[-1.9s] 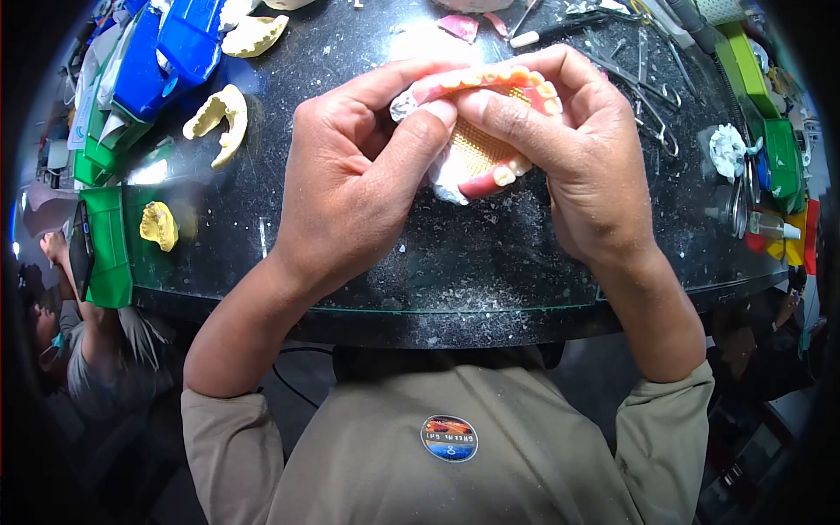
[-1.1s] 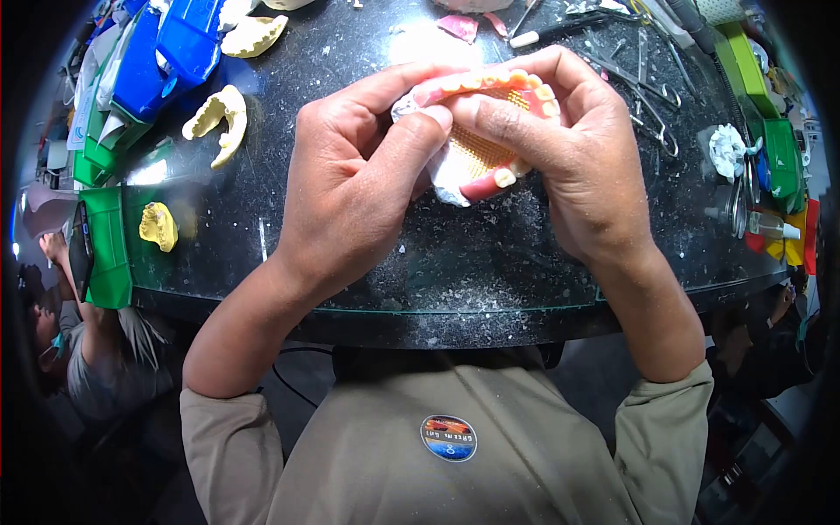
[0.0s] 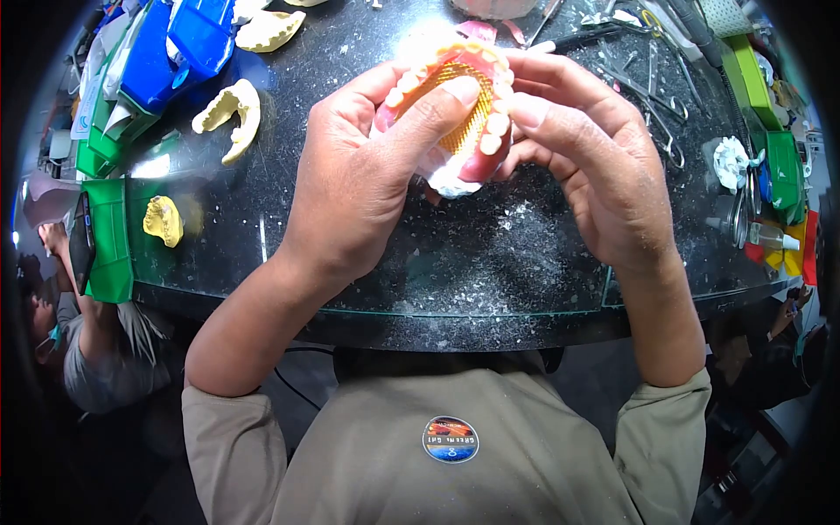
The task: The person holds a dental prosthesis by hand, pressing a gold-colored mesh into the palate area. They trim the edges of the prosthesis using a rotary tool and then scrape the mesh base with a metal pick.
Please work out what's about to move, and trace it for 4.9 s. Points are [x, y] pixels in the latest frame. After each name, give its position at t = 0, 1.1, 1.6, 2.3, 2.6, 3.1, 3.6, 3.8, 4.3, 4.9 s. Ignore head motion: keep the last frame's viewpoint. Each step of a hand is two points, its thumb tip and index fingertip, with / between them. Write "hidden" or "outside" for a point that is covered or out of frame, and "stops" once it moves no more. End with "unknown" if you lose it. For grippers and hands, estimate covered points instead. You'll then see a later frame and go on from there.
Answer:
pink denture with gold mesh on plaster cast: [449, 115] [469, 94] [488, 86] [487, 93] [485, 94] [485, 95] [462, 125] [475, 130] stops
left hand: [459, 95]/[471, 71] [387, 74]/[472, 77] [390, 84]/[463, 68] [410, 83]/[466, 83] [405, 90]/[472, 78] [407, 92]/[463, 93] [455, 109]/[472, 99] [468, 123]/[478, 99] [465, 145]/[468, 116] [464, 148]/[466, 107]
right hand: [534, 103]/[495, 62] [544, 92]/[509, 59] [564, 81]/[522, 56] [562, 90]/[522, 54] [563, 89]/[522, 53] [562, 91]/[522, 55] [520, 126]/[499, 71] [505, 139]/[495, 89] [505, 149]/[493, 103] [510, 149]/[497, 100]

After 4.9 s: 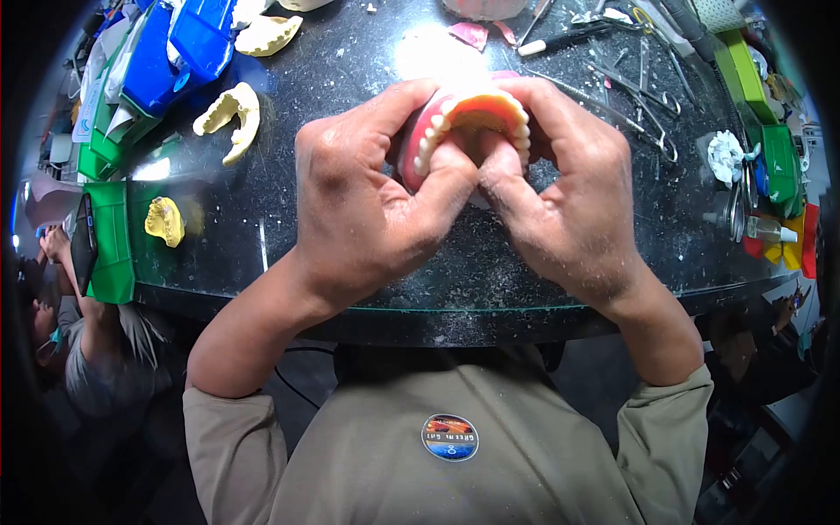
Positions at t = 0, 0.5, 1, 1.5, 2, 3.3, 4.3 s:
pink denture with gold mesh on plaster cast: [467, 131] [471, 116] [487, 123] [472, 131] [469, 137] [461, 140] [468, 129]
left hand: [455, 144]/[457, 105] [407, 79]/[459, 97] [449, 91]/[480, 117] [464, 150]/[474, 104] [446, 150]/[461, 93] [450, 147]/[467, 100] [464, 136]/[474, 104]
right hand: [500, 145]/[486, 98] [525, 98]/[483, 80] [489, 120]/[476, 89] [475, 139]/[474, 97] [478, 147]/[476, 96] [493, 154]/[477, 105] [488, 143]/[480, 92]

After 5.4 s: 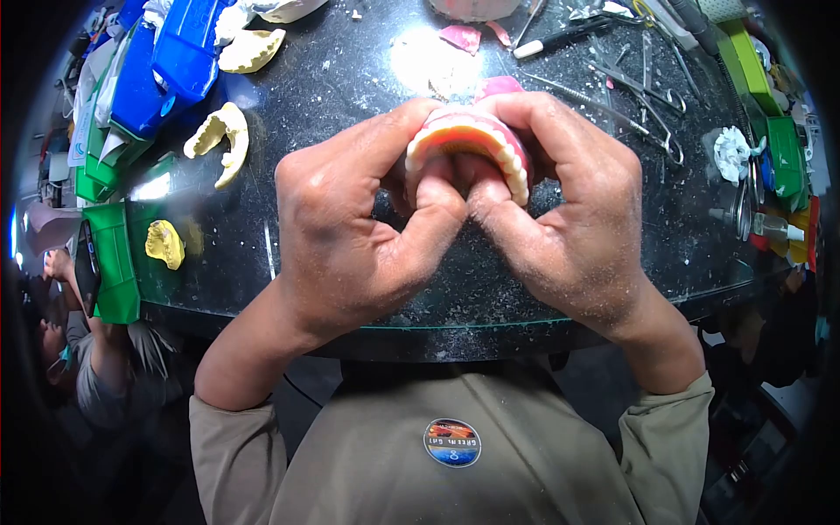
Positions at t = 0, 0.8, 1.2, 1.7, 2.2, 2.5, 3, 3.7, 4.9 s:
pink denture with gold mesh on plaster cast: [466, 152] [466, 154] [463, 156] [464, 154] [465, 146] [466, 150] [454, 144] [450, 154] [449, 148]
left hand: [427, 170]/[451, 122] [429, 172]/[441, 106] [421, 179]/[436, 115] [429, 173]/[440, 112] [415, 165]/[442, 112] [435, 164]/[452, 108] [437, 152]/[441, 114] [442, 173]/[445, 109] [453, 165]/[445, 107]
right hand: [491, 173]/[484, 119] [491, 178]/[482, 112] [486, 172]/[479, 117] [482, 175]/[479, 123] [484, 161]/[480, 113] [481, 166]/[483, 126] [484, 160]/[478, 103] [495, 166]/[478, 123] [491, 156]/[477, 108]

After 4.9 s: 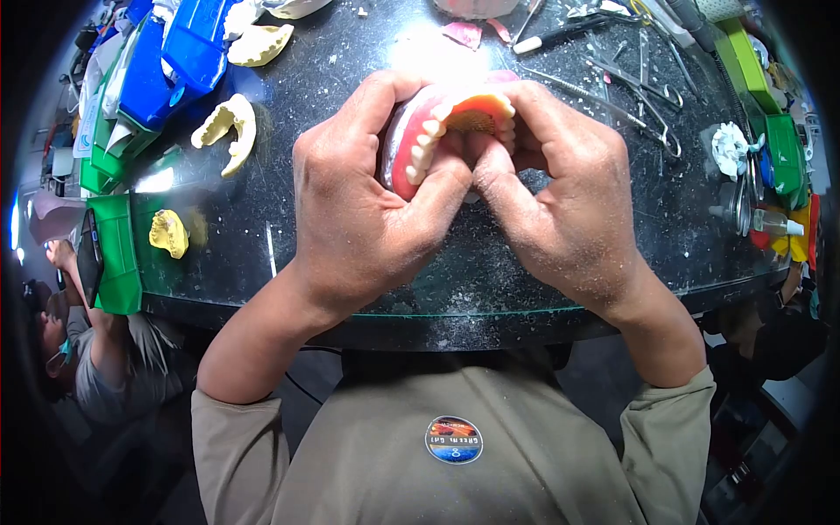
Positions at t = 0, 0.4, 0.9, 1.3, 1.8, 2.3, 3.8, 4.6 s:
pink denture with gold mesh on plaster cast: [450, 134] [453, 134] [434, 124] [428, 125] [432, 124] [433, 122] [446, 138] [459, 127]
left hand: [454, 149]/[446, 95] [456, 144]/[454, 91] [437, 114]/[451, 106] [426, 115]/[443, 113] [374, 103]/[406, 113] [367, 94]/[408, 98] [429, 151]/[448, 96] [464, 128]/[449, 79]
right hand: [491, 142]/[477, 97] [488, 135]/[478, 103] [499, 115]/[465, 92] [496, 124]/[463, 94] [500, 115]/[464, 95] [504, 104]/[465, 93] [485, 142]/[475, 117] [470, 119]/[445, 77]

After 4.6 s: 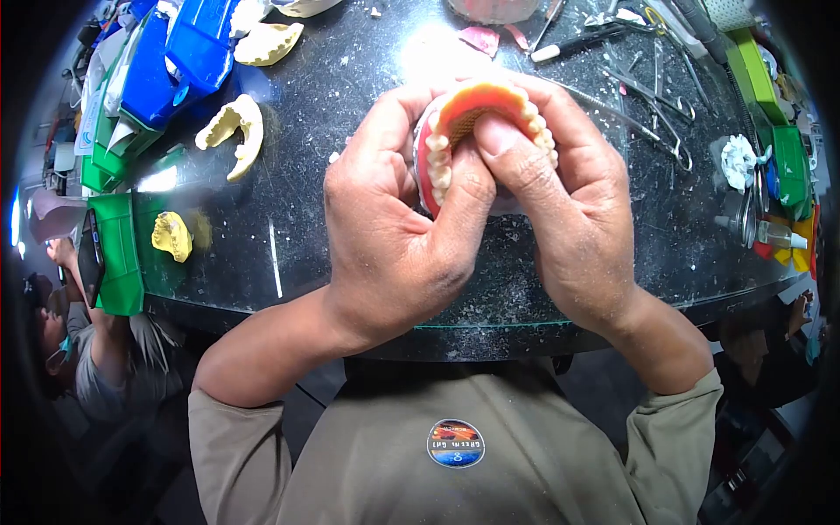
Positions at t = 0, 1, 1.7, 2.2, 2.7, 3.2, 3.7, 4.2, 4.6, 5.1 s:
pink denture with gold mesh on plaster cast: [482, 142] [484, 144] [486, 146] [488, 146] [491, 154] [498, 158] [503, 161] [462, 143] [454, 137] [452, 133]
left hand: [488, 143]/[472, 90] [474, 153]/[477, 94] [486, 155]/[483, 80] [489, 157]/[491, 93] [487, 163]/[500, 97] [504, 179]/[510, 110] [507, 169]/[511, 111] [437, 113]/[482, 114] [344, 63]/[456, 108] [341, 76]/[459, 98]
right hand: [495, 135]/[468, 87] [510, 130]/[473, 80] [500, 137]/[476, 80] [503, 135]/[483, 84] [501, 142]/[487, 80] [502, 146]/[492, 83] [519, 138]/[492, 80] [556, 135]/[484, 80] [564, 132]/[492, 80] [562, 133]/[491, 82]

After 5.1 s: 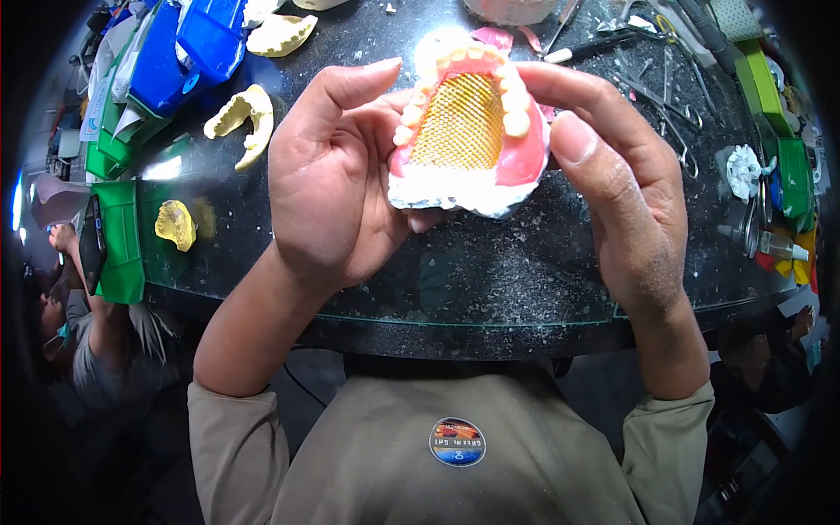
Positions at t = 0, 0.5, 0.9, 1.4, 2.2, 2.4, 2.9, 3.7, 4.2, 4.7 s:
pink denture with gold mesh on plaster cast: [467, 130] [500, 99] [512, 86] [512, 86] [493, 163] stops
left hand: [358, 69]/[474, 97] [366, 83]/[465, 69] [439, 72]/[496, 64] [481, 81]/[481, 54] [488, 159]/[496, 130] [486, 155]/[490, 124] [497, 148]/[501, 127] [493, 151]/[493, 121] stops
right hand: [577, 134]/[508, 82] [593, 108]/[543, 64] [598, 92]/[552, 66] [587, 97]/[551, 67] [551, 120]/[515, 91] [539, 130]/[511, 86] [531, 128]/[507, 86] [527, 128]/[504, 89] stops

